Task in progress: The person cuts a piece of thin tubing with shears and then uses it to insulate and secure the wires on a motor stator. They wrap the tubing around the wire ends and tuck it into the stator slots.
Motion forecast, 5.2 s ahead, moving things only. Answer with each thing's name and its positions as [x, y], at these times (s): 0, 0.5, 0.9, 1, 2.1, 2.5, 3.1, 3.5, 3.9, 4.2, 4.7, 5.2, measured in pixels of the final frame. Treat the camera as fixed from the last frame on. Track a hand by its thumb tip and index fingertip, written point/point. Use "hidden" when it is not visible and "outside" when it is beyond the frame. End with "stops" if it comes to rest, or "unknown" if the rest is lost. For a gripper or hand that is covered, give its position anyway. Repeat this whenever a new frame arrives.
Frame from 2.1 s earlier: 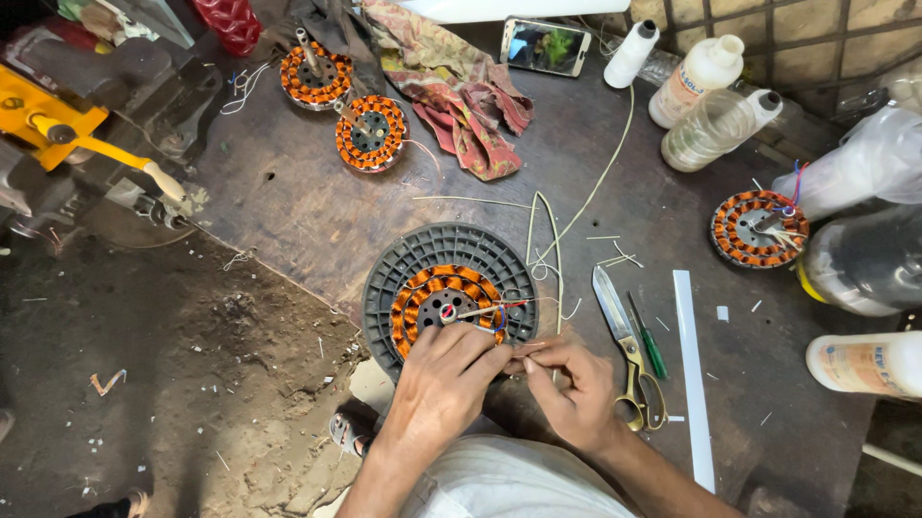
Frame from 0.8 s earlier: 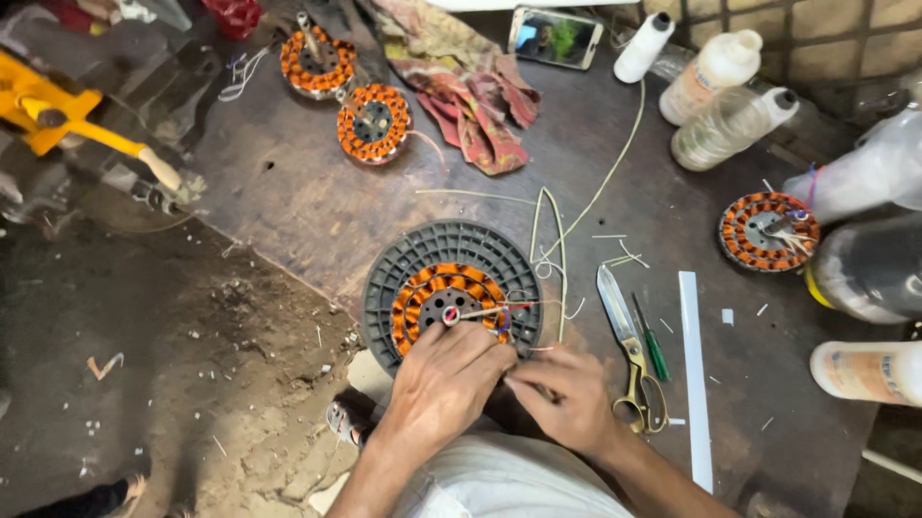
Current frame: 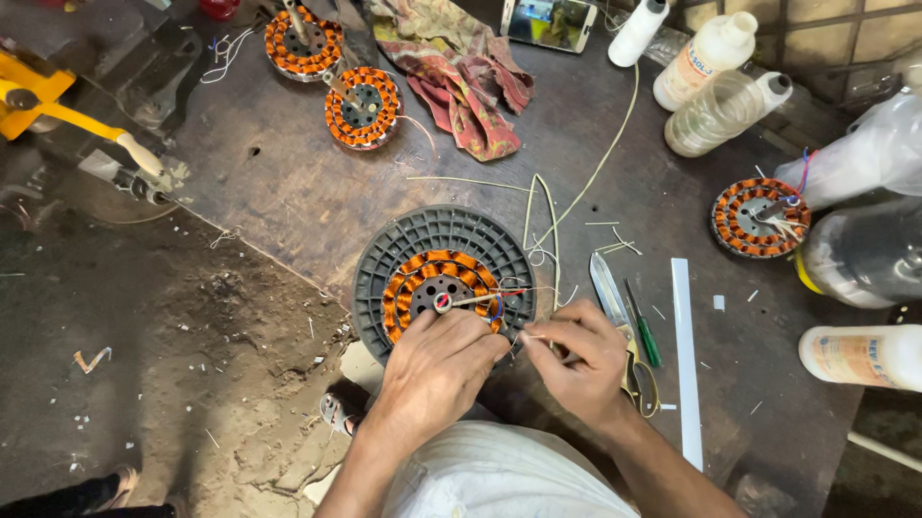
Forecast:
left hand: [493, 361]/[500, 347] [493, 361]/[499, 344] [492, 360]/[496, 349] [492, 362]/[497, 349] [495, 372]/[498, 358] [493, 380]/[498, 364] [497, 375]/[503, 361] [499, 379]/[504, 363] [501, 376]/[504, 362] [502, 379]/[505, 363] [491, 364]/[499, 344] [486, 366]/[494, 344]
right hand: [531, 339]/[536, 325] [513, 356]/[522, 340] [535, 353]/[540, 339] [536, 348]/[539, 331] [521, 357]/[523, 351] [519, 379]/[521, 375] [516, 368]/[521, 362] [513, 382]/[517, 378] [514, 385]/[514, 376] [521, 381]/[525, 377] [515, 374]/[534, 320] [509, 378]/[518, 338]

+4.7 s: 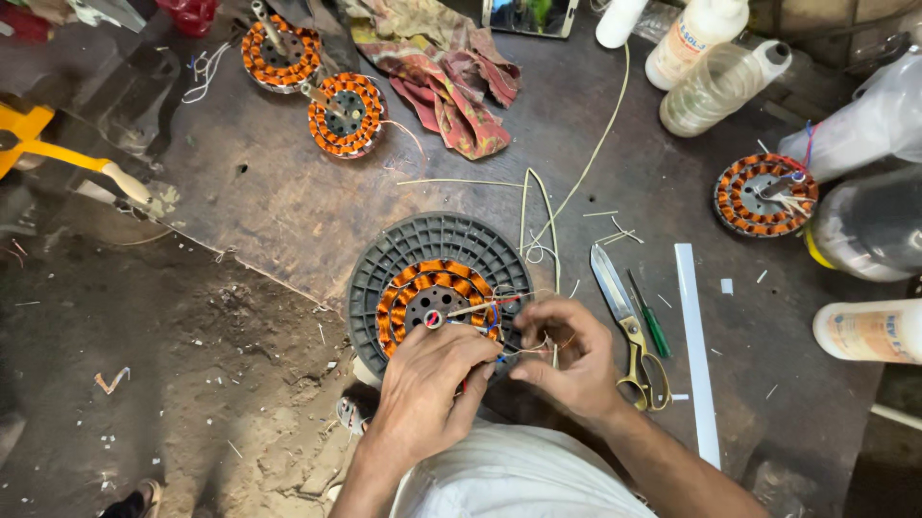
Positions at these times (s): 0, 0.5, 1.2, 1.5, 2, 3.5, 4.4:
copper-wound motor stator with lead wires: [436, 311] [432, 313] [428, 316] [429, 315] [423, 319] [419, 323] [425, 317]
left hand: [485, 370]/[490, 350] [479, 373]/[484, 351] [475, 379]/[482, 351] [470, 378]/[469, 360] [482, 364]/[463, 337] [484, 350]/[493, 333] [495, 344]/[493, 330]
right hand: [513, 377]/[529, 320] [508, 381]/[513, 341] [496, 355]/[504, 352] [495, 358]/[519, 352] [494, 394]/[490, 364] [517, 334]/[515, 327] [518, 300]/[522, 304]

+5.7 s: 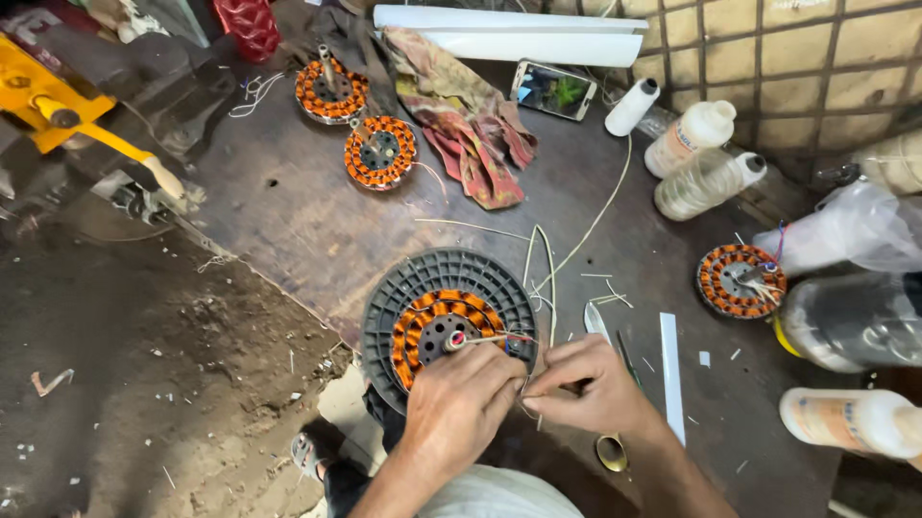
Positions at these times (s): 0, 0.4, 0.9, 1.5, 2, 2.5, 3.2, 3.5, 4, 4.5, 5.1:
left hand: [516, 380]/[513, 371] [517, 388]/[515, 378] [518, 386]/[517, 374] [522, 388]/[519, 378] [518, 391]/[515, 378] [517, 393]/[517, 379] [510, 381]/[505, 360] [509, 385]/[501, 363] [510, 389]/[504, 368] [532, 370]/[523, 360] [529, 361]/[525, 356]
right hand: [532, 378]/[533, 370] [533, 378]/[531, 371] [546, 382]/[546, 374] [542, 378]/[540, 368] [537, 385]/[541, 378] [534, 384]/[536, 379] [524, 390]/[524, 361] [517, 392]/[520, 367] [518, 377]/[530, 373] [599, 340]/[610, 325] [617, 349]/[616, 331]

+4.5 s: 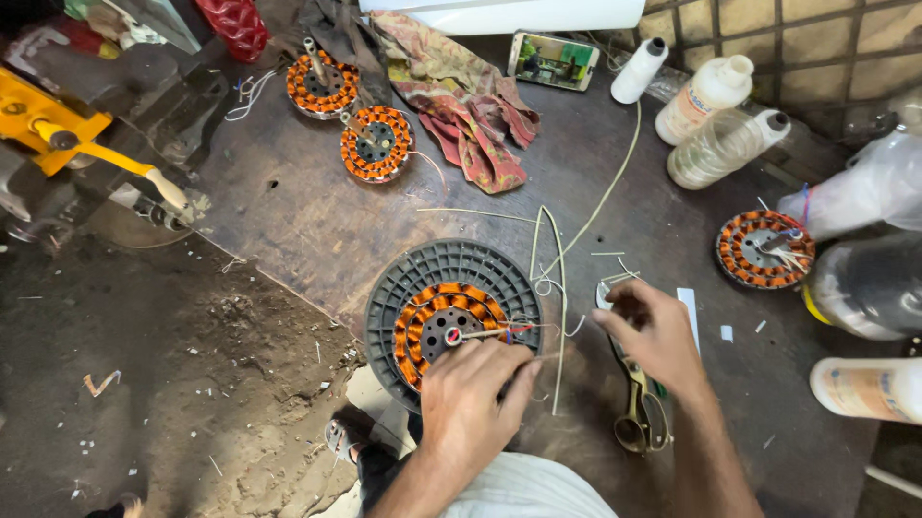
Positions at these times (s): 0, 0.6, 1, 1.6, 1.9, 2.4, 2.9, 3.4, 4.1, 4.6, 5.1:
brass-handled shears: [632, 368] [638, 367] [609, 403] [595, 389] [624, 382] [602, 373] [635, 385] [658, 384] [630, 385] [636, 372] [596, 403]
left hand: [532, 367]/[522, 359] [529, 359]/[524, 354] [529, 362]/[525, 357] [527, 366]/[522, 350] [524, 366]/[506, 314] [524, 369]/[515, 322] [526, 371]/[515, 323] [525, 371]/[514, 323] [529, 374]/[518, 326] [536, 403]/[537, 362] [512, 427]/[510, 416]
right hand: [604, 328]/[616, 311] [625, 334]/[623, 316] [580, 391]/[561, 348] [557, 365]/[559, 365] [563, 357]/[551, 324] [544, 340]/[542, 316] [562, 344]/[573, 351] [590, 341]/[593, 353] [563, 339]/[567, 348] [580, 331]/[573, 346] [536, 413]/[527, 411]

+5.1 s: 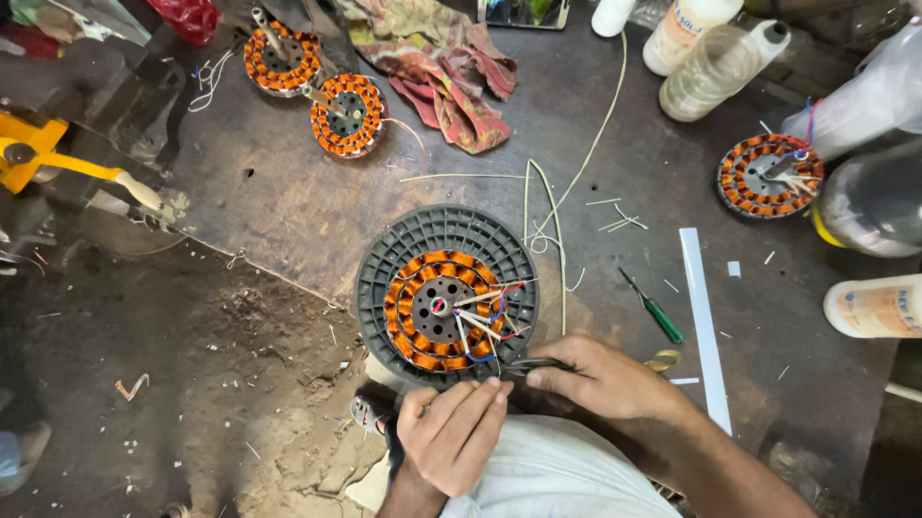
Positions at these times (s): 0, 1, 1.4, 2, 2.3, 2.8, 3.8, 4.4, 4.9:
brass-handled shears: [591, 366] [595, 378] [662, 372] [637, 377] stops
left hand: [503, 401]/[498, 391] [525, 405]/[523, 391] [566, 301]/[589, 260] [437, 387]/[379, 336] [402, 353]/[365, 310] [465, 374]/[454, 351] [431, 340]/[423, 339] [453, 365]/[460, 341] [451, 356]/[458, 341]
right hand: [532, 381]/[525, 379] [537, 384]/[539, 384] [591, 361]/[587, 341] [535, 247]/[488, 241] [512, 336]/[492, 288] [480, 350]/[473, 335] [459, 349]/[453, 331] [482, 346]/[477, 334] [476, 351]/[482, 336]

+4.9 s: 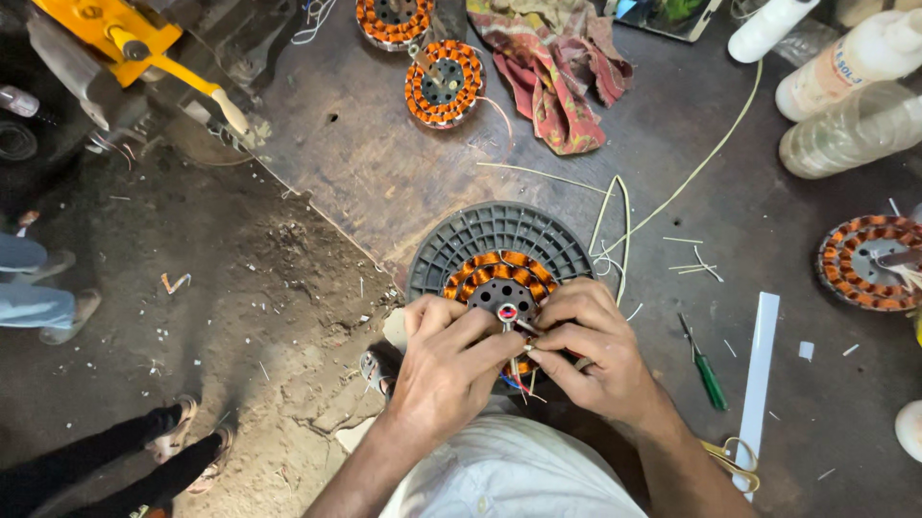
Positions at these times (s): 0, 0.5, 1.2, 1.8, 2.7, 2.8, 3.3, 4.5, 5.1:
left hand: [504, 355]/[518, 343] [525, 356]/[515, 337] [514, 377]/[511, 359] [485, 340]/[491, 329] [507, 337]/[503, 327] [505, 337]/[504, 327] [504, 362]/[521, 352] [525, 360]/[516, 344] [515, 369]/[517, 355]
right hand: [529, 357]/[541, 344] [542, 366]/[543, 341] [566, 363]/[565, 347] [519, 351]/[521, 336] [522, 351]/[526, 337] [529, 356]/[531, 343] [529, 363]/[535, 347] [530, 365]/[541, 346] [526, 374]/[534, 356]

